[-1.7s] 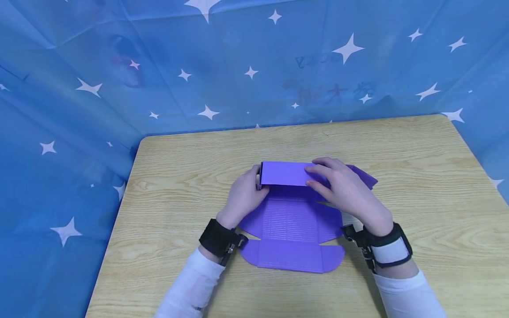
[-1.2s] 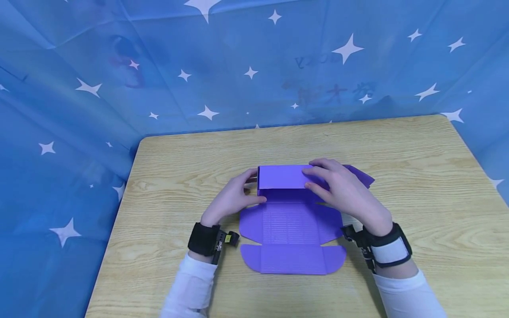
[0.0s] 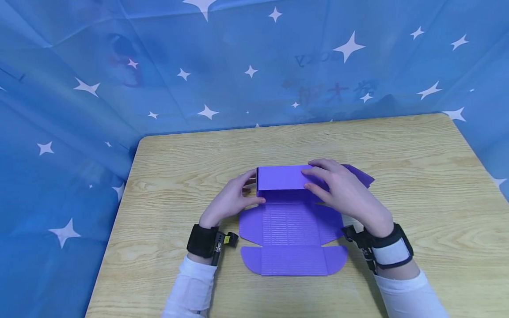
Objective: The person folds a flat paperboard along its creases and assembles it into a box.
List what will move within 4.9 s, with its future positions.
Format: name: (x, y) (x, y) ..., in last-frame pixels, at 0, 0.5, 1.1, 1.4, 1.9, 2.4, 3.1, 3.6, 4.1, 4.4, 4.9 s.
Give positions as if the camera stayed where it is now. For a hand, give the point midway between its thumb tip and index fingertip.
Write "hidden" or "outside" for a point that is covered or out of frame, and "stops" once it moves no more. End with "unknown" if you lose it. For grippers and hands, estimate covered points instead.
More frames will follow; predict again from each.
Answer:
right hand: (303, 179) (307, 177) (317, 174) (313, 174) (312, 177) (308, 181) (307, 183) (308, 184) (313, 183) (316, 189) (322, 194)

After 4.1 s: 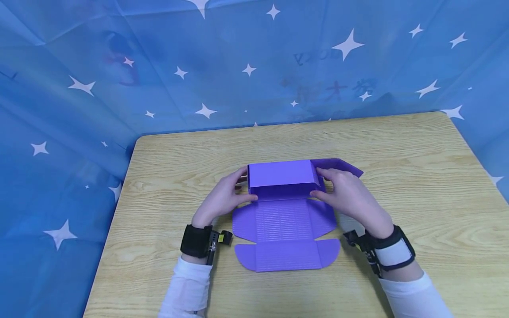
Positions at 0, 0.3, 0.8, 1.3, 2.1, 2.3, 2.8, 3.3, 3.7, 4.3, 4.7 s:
right hand: (311, 182) (315, 188) (321, 193) (315, 187) (310, 192) (310, 193) (310, 192) (309, 191) (311, 189) (316, 179) (327, 172)

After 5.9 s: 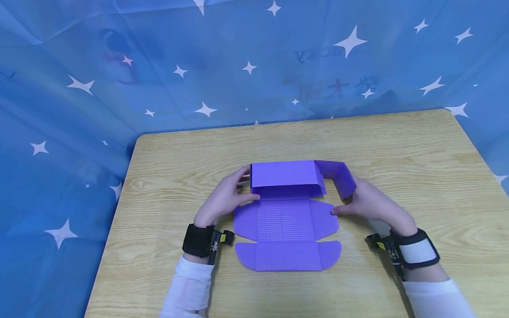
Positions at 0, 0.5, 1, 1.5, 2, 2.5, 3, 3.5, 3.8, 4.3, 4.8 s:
right hand: (325, 192) (324, 192) (321, 199) (312, 193) (303, 188) (306, 182) (314, 177) (315, 176) (317, 177) stops

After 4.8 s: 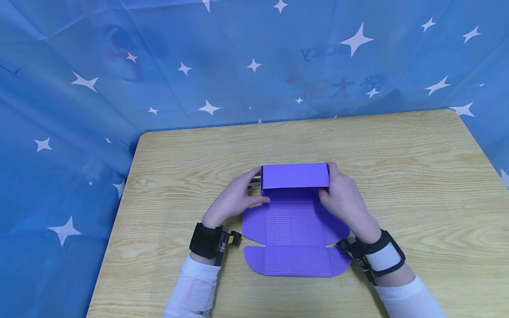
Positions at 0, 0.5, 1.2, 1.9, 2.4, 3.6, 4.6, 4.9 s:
purple paperboard box: (294, 208) (295, 209) (295, 210) (287, 203) (285, 199) (289, 197) (290, 197) (289, 192)
left hand: (268, 183) (268, 183) (267, 183) (258, 178) (255, 173) (253, 191) (258, 167) (253, 178)
right hand: (323, 176) (316, 182) (317, 185) (323, 186) (325, 195) (305, 159) (337, 176) (323, 156)

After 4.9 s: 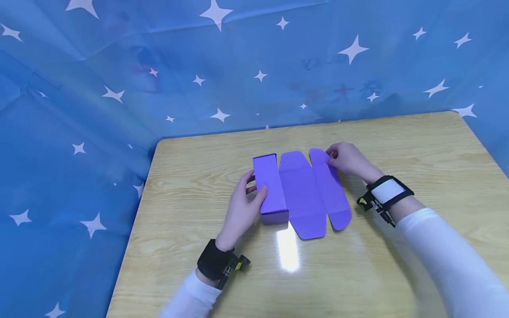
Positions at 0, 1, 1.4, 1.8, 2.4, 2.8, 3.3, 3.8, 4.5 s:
purple paperboard box: (294, 191) (295, 191) (290, 187) (290, 185) (291, 188) (290, 188) (287, 186) (287, 184) (290, 171)
left hand: (260, 177) (261, 157) (256, 167) (254, 183) (247, 172) (252, 164) (244, 177) (243, 176) (242, 156)
right hand: (327, 158) (343, 204) (339, 183) (324, 158) (335, 163) (338, 189) (324, 172) (321, 168) (332, 153)

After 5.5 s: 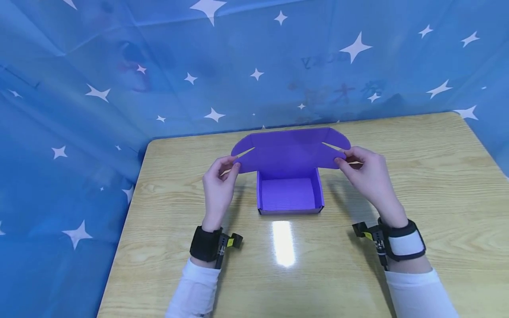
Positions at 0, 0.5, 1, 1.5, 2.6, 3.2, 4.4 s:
left hand: (237, 162) (243, 164) (250, 163) (251, 164) (255, 169) (255, 171) (266, 147)
right hand: (334, 159) (328, 160) (321, 164) (319, 162) (316, 168) (315, 171) (303, 142)

